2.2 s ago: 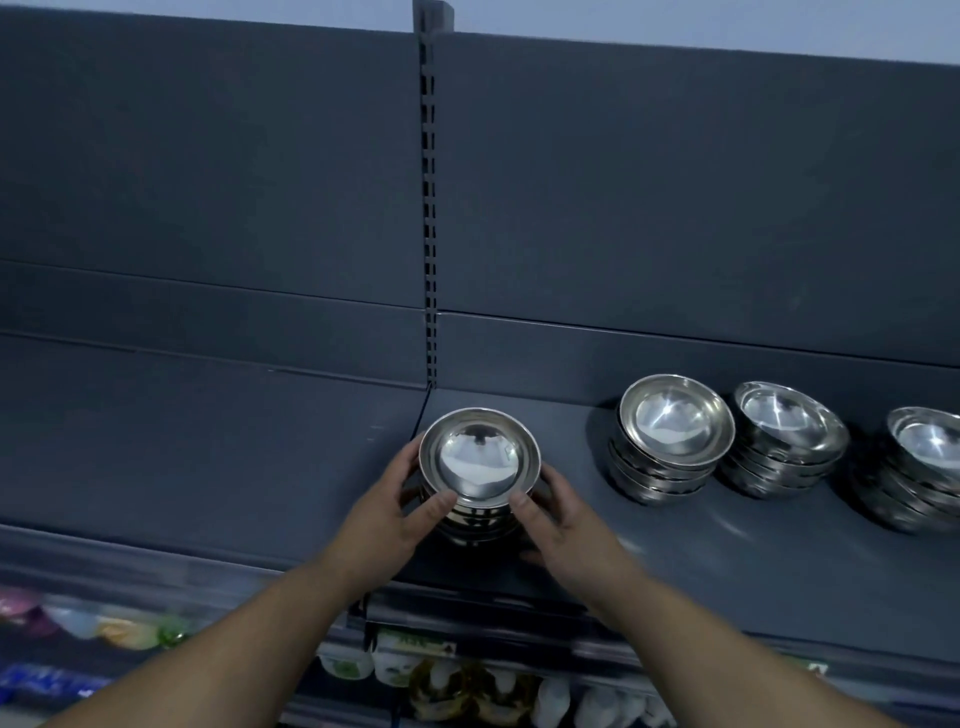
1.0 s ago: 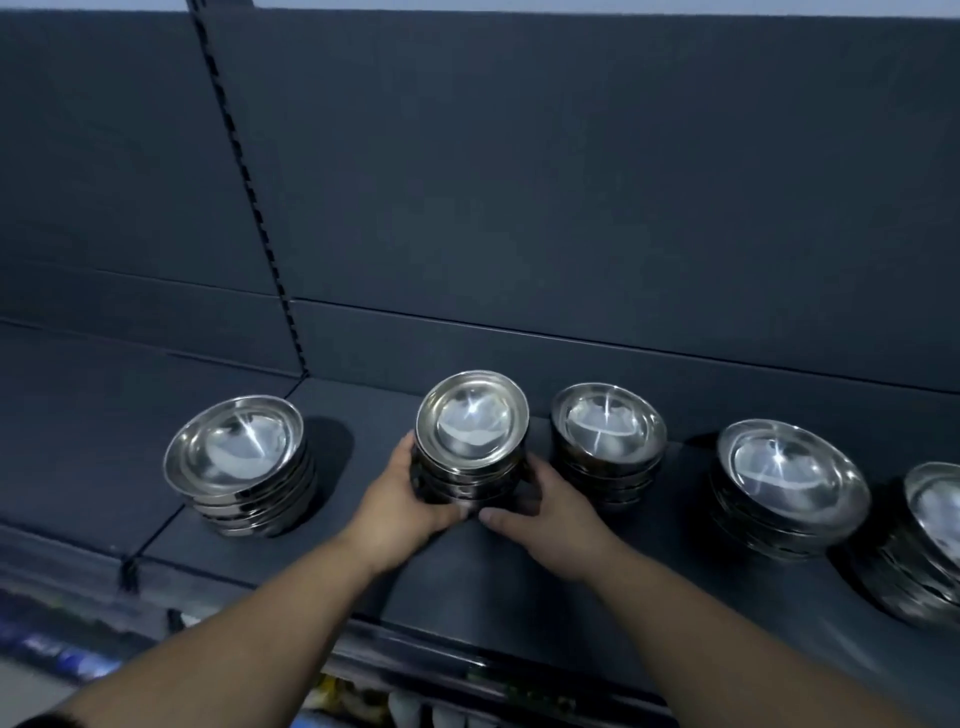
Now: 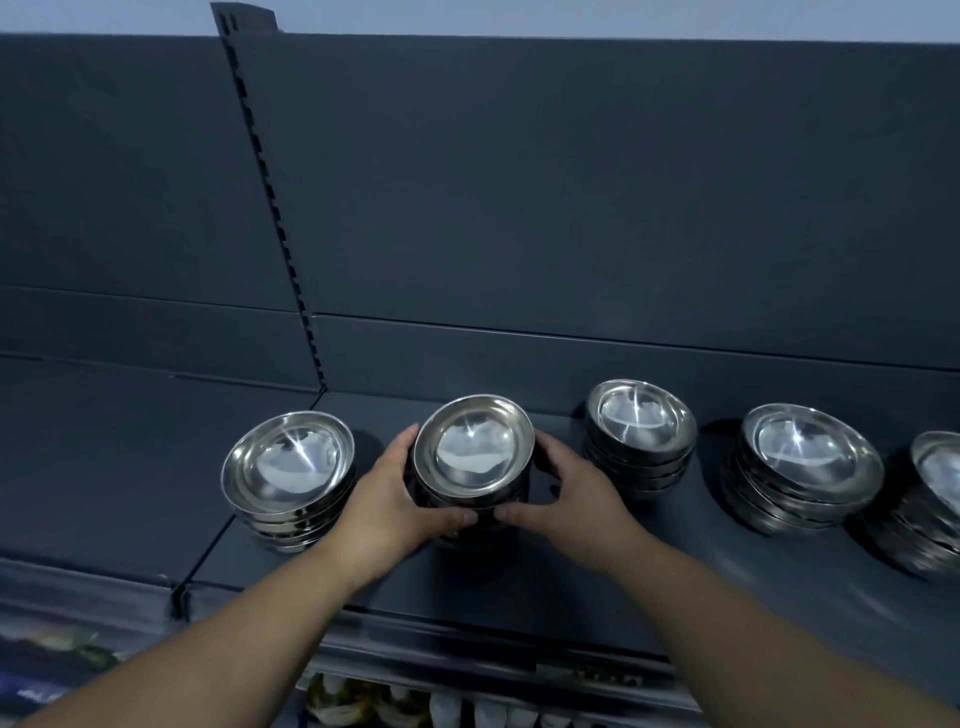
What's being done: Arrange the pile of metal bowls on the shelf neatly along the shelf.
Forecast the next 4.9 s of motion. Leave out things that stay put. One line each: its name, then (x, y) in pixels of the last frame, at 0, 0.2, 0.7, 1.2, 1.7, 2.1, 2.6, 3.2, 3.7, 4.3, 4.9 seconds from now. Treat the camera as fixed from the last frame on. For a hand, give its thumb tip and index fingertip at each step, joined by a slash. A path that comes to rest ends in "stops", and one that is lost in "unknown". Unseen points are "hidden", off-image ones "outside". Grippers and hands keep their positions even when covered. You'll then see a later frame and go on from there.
stack of steel bowls: (473, 464) (471, 465) (474, 471) (474, 471) (472, 475) (473, 475) (475, 482) (482, 499) stops
left hand: (475, 527)/(426, 423) (479, 529)/(433, 433) (475, 548)/(421, 431) (475, 528)/(430, 421) (472, 542)/(415, 423) (469, 531)/(432, 442) (460, 566)/(429, 473) (462, 578)/(437, 483) (465, 558)/(433, 449) stops
right hand: (494, 516)/(518, 427) (498, 518)/(515, 424) (499, 538)/(516, 439) (492, 524)/(518, 435) (501, 542)/(525, 441) (501, 523)/(522, 435) (506, 567)/(522, 477) (496, 571)/(524, 499) (502, 558)/(528, 467) stops

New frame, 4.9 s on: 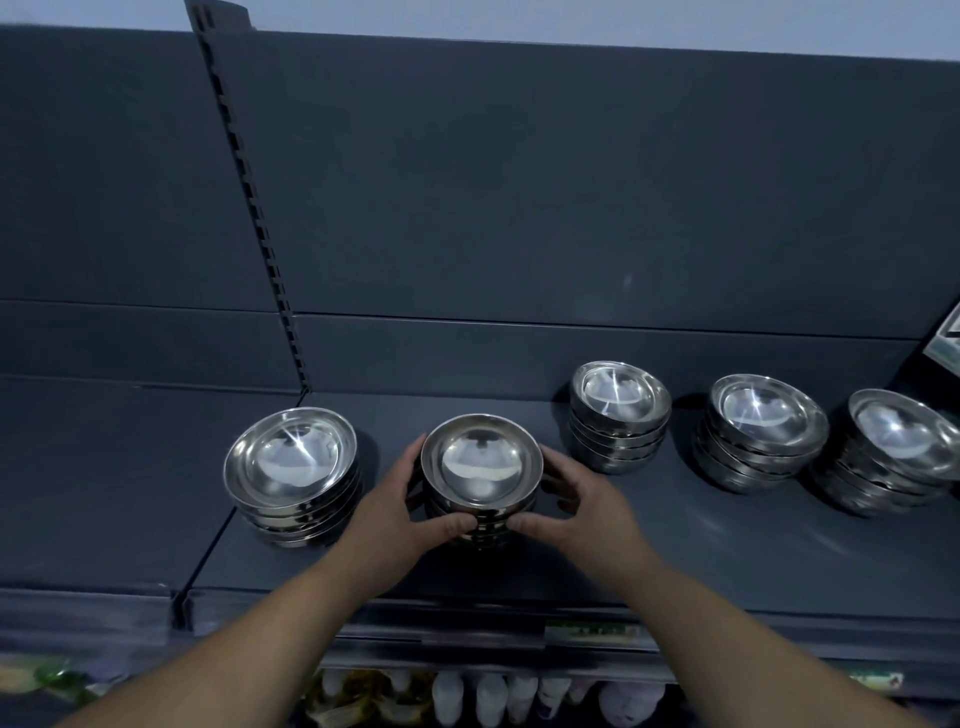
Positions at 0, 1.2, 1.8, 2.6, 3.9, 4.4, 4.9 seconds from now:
stack of steel bowls: (618, 414) (618, 414) (618, 414) (617, 413) (640, 463) (656, 463) (651, 463)
left hand: (477, 530)/(440, 436) (452, 570)/(421, 545) (615, 572)/(554, 539) (625, 487)/(566, 417) (652, 528)/(594, 448) (674, 517)/(609, 439) (657, 514)/(575, 419)
right hand: (505, 528)/(525, 443) (543, 551)/(567, 489) (693, 553)/(685, 498) (645, 484)/(657, 409) (666, 524)/(668, 447) (670, 513)/(687, 435) (672, 513)/(675, 428)

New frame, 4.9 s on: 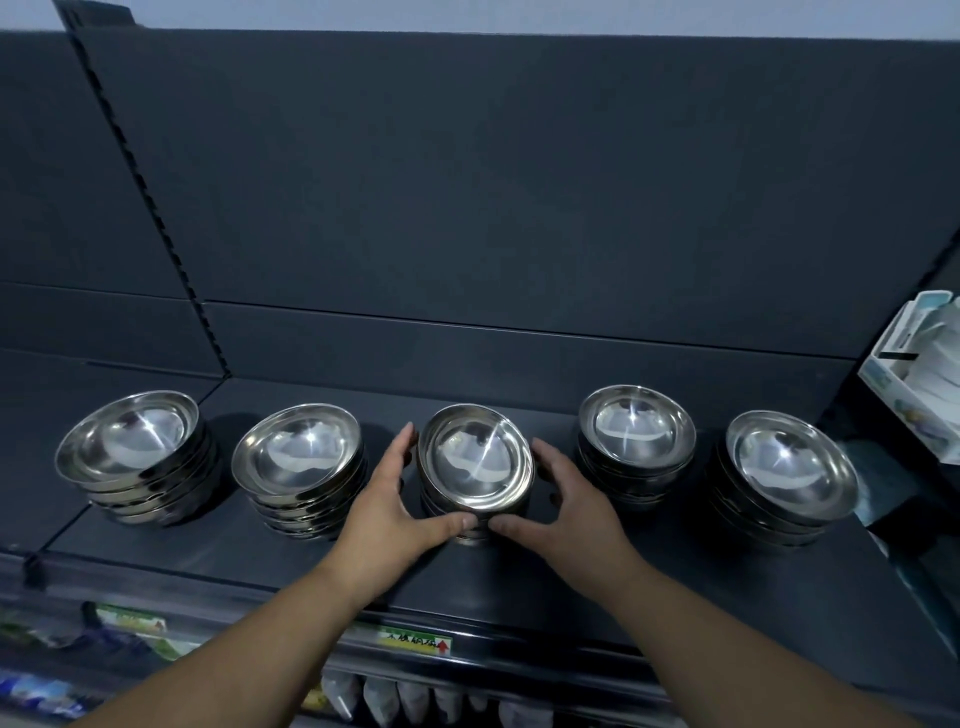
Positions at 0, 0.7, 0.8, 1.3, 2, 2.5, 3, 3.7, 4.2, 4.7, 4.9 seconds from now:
left hand: (470, 525)/(415, 420) (471, 516)/(437, 440) (472, 520)/(436, 437) (465, 529)/(417, 421) (483, 517)/(425, 423) (484, 567)/(421, 468) (482, 561)/(437, 472) (469, 559)/(447, 475) (480, 540)/(422, 440) (474, 528)/(408, 415) (532, 509)/(488, 394)
right hand: (489, 526)/(526, 437) (498, 530)/(523, 440) (497, 530)/(525, 441) (505, 509)/(523, 436) (506, 505)/(522, 436) (501, 561)/(526, 462) (496, 555)/(528, 461) (499, 555)/(526, 478) (492, 545)/(522, 450) (503, 555)/(546, 466) (567, 571)/(579, 520)

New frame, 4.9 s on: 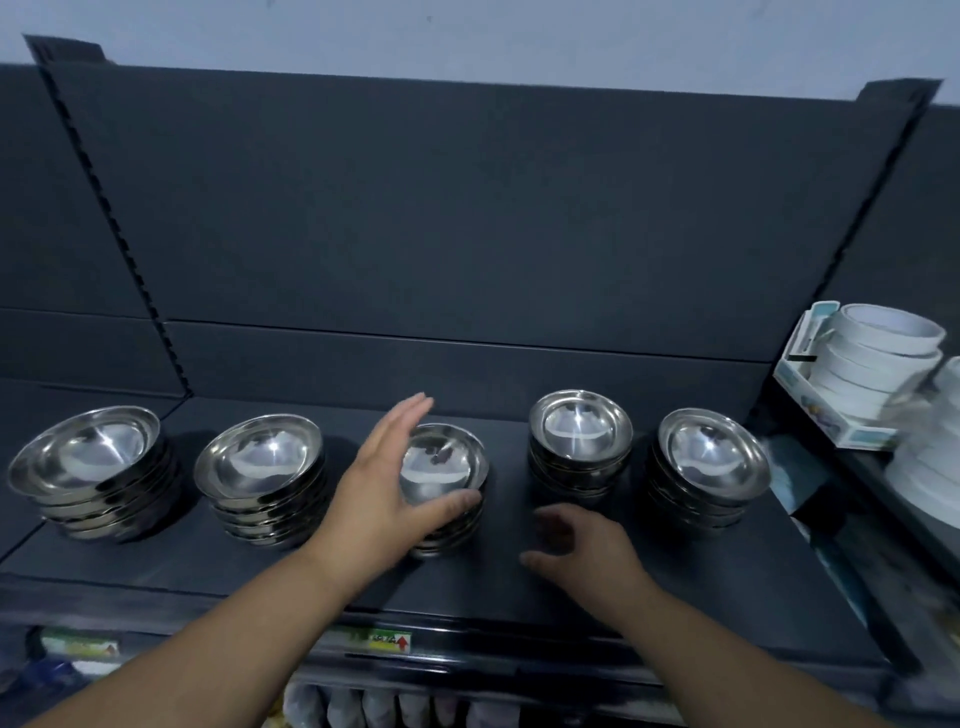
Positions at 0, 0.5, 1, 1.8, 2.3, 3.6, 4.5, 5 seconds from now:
stack of steel bowls: (579, 444) (579, 444) (576, 445) (585, 482) (585, 491) (576, 493) (586, 473) (584, 480)
left hand: (480, 496)/(439, 394) (607, 533)/(536, 477) (555, 438)/(520, 442) (585, 469)/(544, 474) (622, 560)/(545, 478) (597, 560)/(539, 482) (607, 534)/(550, 458) (540, 455)/(541, 472)
right hand: (519, 562)/(531, 514) (630, 563)/(635, 497) (597, 532)/(619, 463) (640, 546)/(635, 497) (635, 563)/(630, 484) (620, 554)/(623, 460) (635, 486)/(632, 432) (638, 478)/(630, 445)

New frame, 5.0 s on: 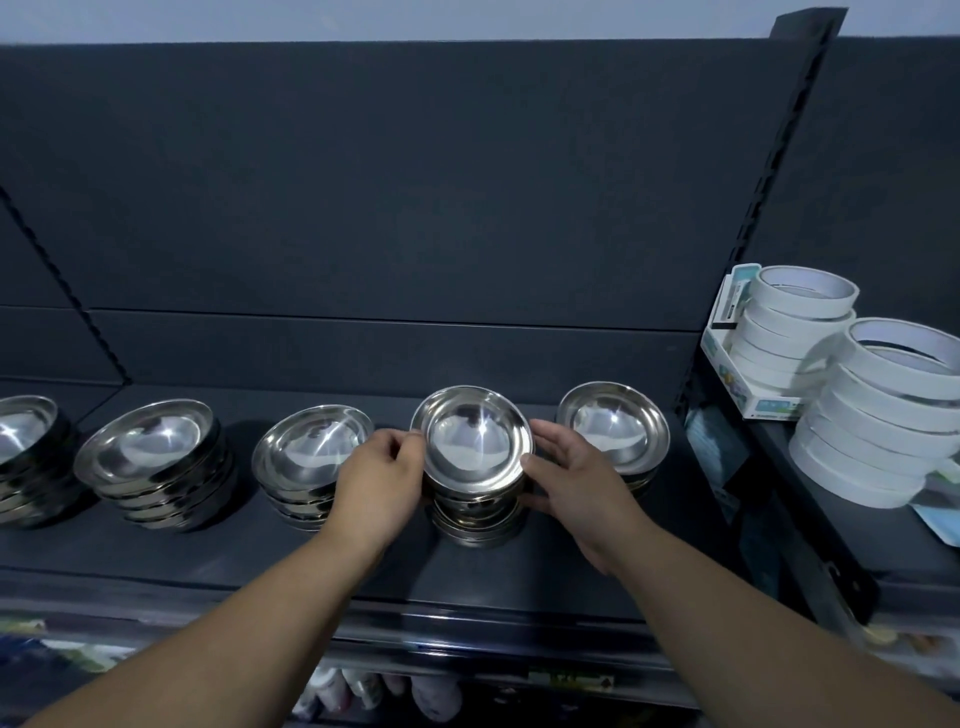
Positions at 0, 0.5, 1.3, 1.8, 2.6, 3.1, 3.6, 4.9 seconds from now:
stack of steel bowls: (473, 458) (480, 463) (481, 467) (480, 469) (477, 470) (477, 472) (481, 469) (488, 474)
left hand: (417, 435)/(426, 451) (428, 447)/(429, 438) (434, 442)/(432, 417) (458, 455)/(423, 412) (487, 523)/(429, 444) (481, 525)/(424, 443) (476, 544)/(435, 464) (612, 534)/(547, 459)
right hand: (521, 456)/(522, 421) (528, 454)/(514, 446) (492, 510)/(528, 417) (493, 519)/(518, 428) (502, 536)/(534, 449) (504, 527)/(534, 453) (517, 548)/(528, 473) (637, 527)/(664, 436)

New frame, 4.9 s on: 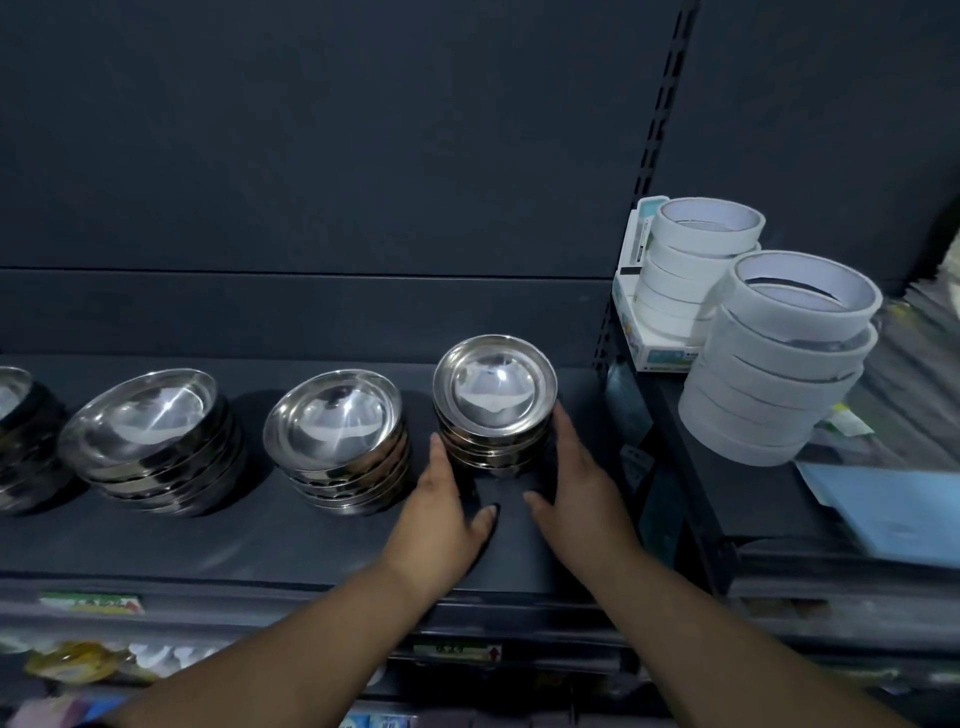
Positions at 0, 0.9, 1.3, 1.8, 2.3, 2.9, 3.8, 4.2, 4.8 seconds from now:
stack of steel bowls: (494, 402) (522, 460) (523, 467) (526, 469) (528, 461) (526, 467) (527, 465) (532, 466) (542, 472)
left hand: (496, 502)/(432, 423) (506, 531)/(466, 437) (509, 540)/(464, 440) (513, 533)/(459, 405) (512, 530)/(476, 405) (532, 521)/(457, 394) (522, 521)/(469, 380) (542, 530)/(474, 370) (563, 526)/(528, 362)
right hand: (523, 493)/(554, 393) (538, 527)/(582, 421) (540, 534)/(584, 428) (537, 542)/(586, 427) (540, 531)/(593, 411) (541, 537)/(592, 418) (537, 544)/(597, 433) (524, 544)/(577, 435) (531, 550)/(564, 467)

